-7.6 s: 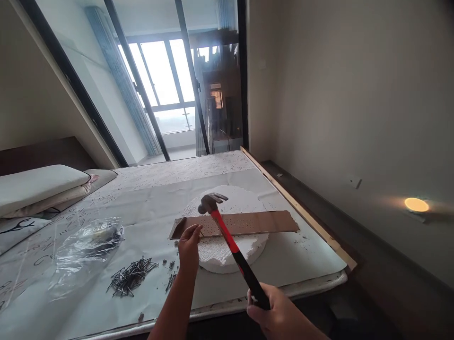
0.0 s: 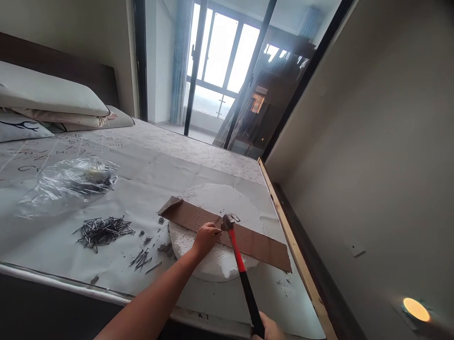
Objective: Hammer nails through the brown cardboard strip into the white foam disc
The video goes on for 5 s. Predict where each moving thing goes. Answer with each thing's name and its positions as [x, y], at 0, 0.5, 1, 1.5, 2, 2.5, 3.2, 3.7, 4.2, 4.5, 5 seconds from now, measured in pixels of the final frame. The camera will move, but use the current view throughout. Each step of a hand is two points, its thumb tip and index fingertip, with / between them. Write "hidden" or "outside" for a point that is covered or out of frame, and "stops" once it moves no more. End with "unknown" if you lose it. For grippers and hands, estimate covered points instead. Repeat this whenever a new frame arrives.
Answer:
red and black claw hammer: hidden [243, 265] [248, 265] [256, 259] [247, 265] [237, 271] [247, 265] [249, 277] [255, 275] [262, 274] [262, 264]
metal nail: hidden hidden hidden hidden hidden hidden hidden hidden hidden [193, 257] [227, 229]
left hand: [221, 232]/[223, 235] [221, 230]/[222, 235] [222, 230]/[226, 228] [211, 222]/[215, 217] [206, 218]/[208, 213] [204, 217]/[207, 213] [199, 216]/[201, 213] [140, 254]/[140, 256] [166, 262]/[162, 265] [194, 261]/[191, 264] [230, 230]/[228, 233]

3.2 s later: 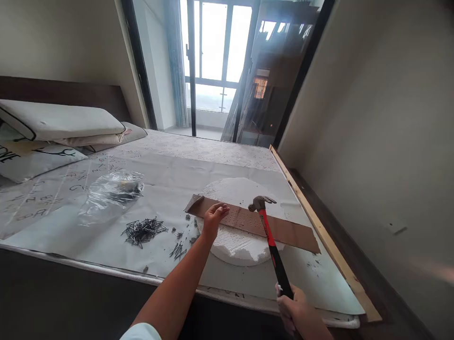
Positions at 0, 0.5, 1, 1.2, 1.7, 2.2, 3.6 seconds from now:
red and black claw hammer: [272, 246] [275, 255] [280, 253] [287, 251] [286, 243] [284, 242] [281, 246]
metal nail: hidden hidden hidden [222, 243] [250, 215] [252, 214] [248, 218]
left hand: [220, 207]/[222, 204] [176, 245]/[176, 247] [199, 250]/[196, 252] [223, 246]/[220, 249] [251, 216]/[250, 220] [252, 215]/[253, 217] [249, 219]/[250, 223]
right hand: [278, 298]/[278, 297] [279, 304]/[280, 304] [286, 302]/[286, 298] [292, 299]/[291, 294] [297, 297]/[294, 292] [296, 296]/[294, 292] [293, 303]/[292, 303]

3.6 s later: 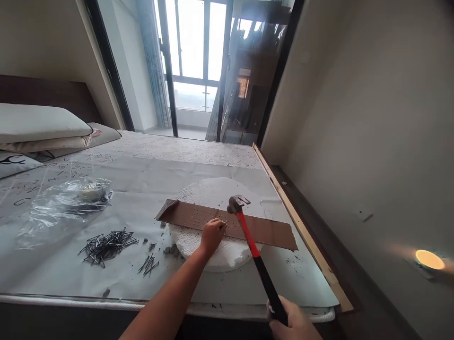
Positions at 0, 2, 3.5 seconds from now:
left hand: [226, 225]/[228, 229] [224, 228]/[227, 232] [205, 216]/[207, 212]

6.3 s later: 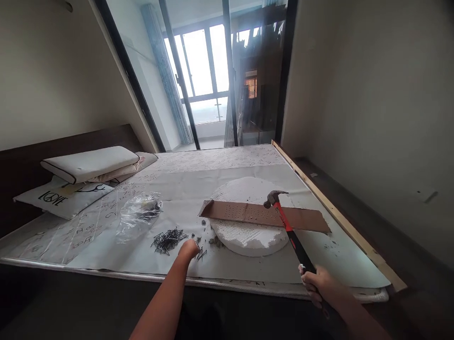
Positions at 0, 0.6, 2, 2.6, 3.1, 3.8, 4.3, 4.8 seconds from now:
red and black claw hammer: [292, 236] [285, 229] [285, 232] [288, 230] [295, 227] [290, 226] [288, 220] [288, 223]
metal nail: hidden [237, 220] [260, 212] [260, 211] [260, 215] stops
right hand: [302, 276]/[301, 274] [299, 272]/[300, 269] [301, 272]/[303, 275] [303, 273]/[298, 273] [307, 275]/[306, 275] [303, 271]/[305, 273] [321, 258]/[322, 254] [320, 266]/[318, 262]

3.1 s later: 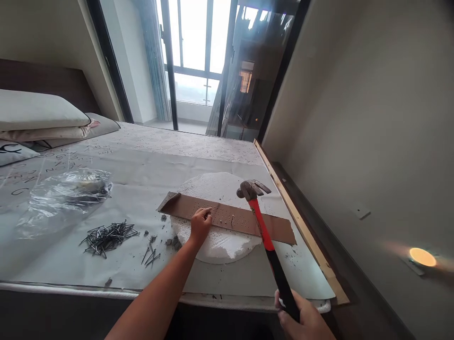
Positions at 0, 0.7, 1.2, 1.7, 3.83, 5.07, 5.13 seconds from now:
red and black claw hammer: [269, 246] [264, 246] [264, 239] [263, 242] [261, 249] [267, 245] [259, 250]
metal nail: [232, 221] [232, 221] [232, 221] [232, 221] [231, 224] [223, 210] [216, 209]
left hand: [209, 215]/[214, 210] [209, 216]/[214, 211] [209, 216]/[214, 211] [209, 218]/[214, 212] [231, 223]/[232, 228] [223, 217]/[226, 211] [218, 213]/[221, 208]
right hand: [276, 312]/[273, 309] [272, 307]/[273, 308] [296, 294]/[297, 288] [293, 303]/[290, 297] [277, 308]/[281, 308] [277, 308]/[274, 309] [275, 309]/[271, 310]

